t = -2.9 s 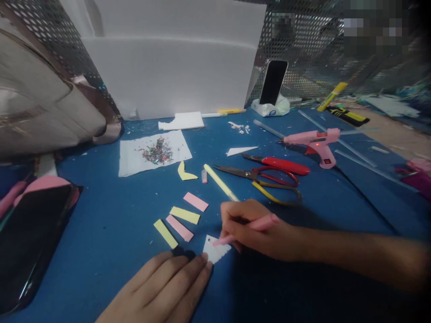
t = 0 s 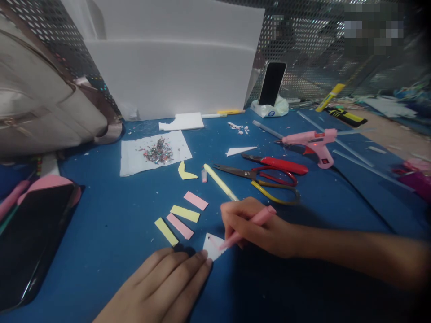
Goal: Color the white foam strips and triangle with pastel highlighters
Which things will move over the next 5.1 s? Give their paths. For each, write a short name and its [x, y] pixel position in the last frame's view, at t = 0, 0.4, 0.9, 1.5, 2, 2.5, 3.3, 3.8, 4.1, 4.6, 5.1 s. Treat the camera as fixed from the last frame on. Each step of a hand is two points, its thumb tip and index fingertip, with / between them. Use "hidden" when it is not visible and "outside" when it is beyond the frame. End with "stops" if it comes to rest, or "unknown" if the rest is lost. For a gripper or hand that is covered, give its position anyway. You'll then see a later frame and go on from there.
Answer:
left hand: [195, 293]/[213, 266] [197, 300]/[214, 267] [192, 292]/[214, 266] [188, 287]/[213, 265] [188, 290]/[214, 267] [186, 290]/[212, 269] [191, 291]/[214, 267] [187, 286]/[214, 265] stops
right hand: [221, 219]/[234, 240] [219, 216]/[231, 235] [220, 215]/[233, 238] [219, 222]/[232, 237] [218, 223]/[233, 238] [218, 220]/[230, 235] [219, 219]/[233, 236] [219, 221]/[232, 236] [217, 223]/[229, 236] stops

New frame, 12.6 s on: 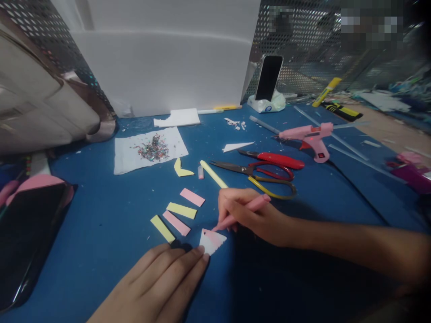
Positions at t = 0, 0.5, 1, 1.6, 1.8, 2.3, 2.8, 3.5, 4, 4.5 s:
pink highlighter pen: [242, 213] [243, 213] [243, 213] [241, 214] [243, 218] [245, 221] [241, 209] [250, 215] [243, 208] [254, 212]
right hand: [220, 202]/[230, 232] [220, 202]/[233, 231] [220, 202]/[232, 233] [218, 209]/[226, 232] [220, 209]/[229, 238] [221, 210]/[232, 241] [220, 210]/[210, 213] [218, 209]/[244, 226] [218, 215]/[219, 218] [222, 206]/[236, 219]

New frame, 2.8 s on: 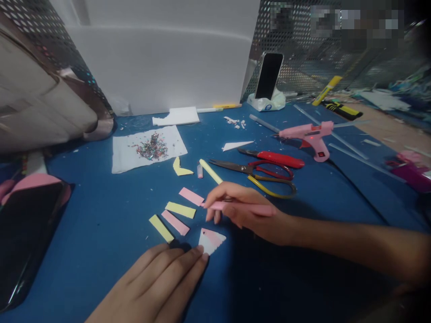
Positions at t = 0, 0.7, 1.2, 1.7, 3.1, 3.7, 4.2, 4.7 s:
pink highlighter pen: [240, 208] [250, 215] [243, 207] [254, 212] [245, 215] [247, 219] [246, 220] [241, 217]
left hand: [192, 295]/[209, 262] [183, 291]/[209, 262] [184, 290]/[209, 262] [185, 288]/[209, 261] unknown
right hand: [220, 210]/[209, 213] [217, 208]/[244, 226] [217, 215]/[219, 218] [222, 205]/[235, 219] [216, 222]/[242, 223] [215, 226]/[238, 227] [213, 227]/[233, 228] [211, 229]/[227, 227]

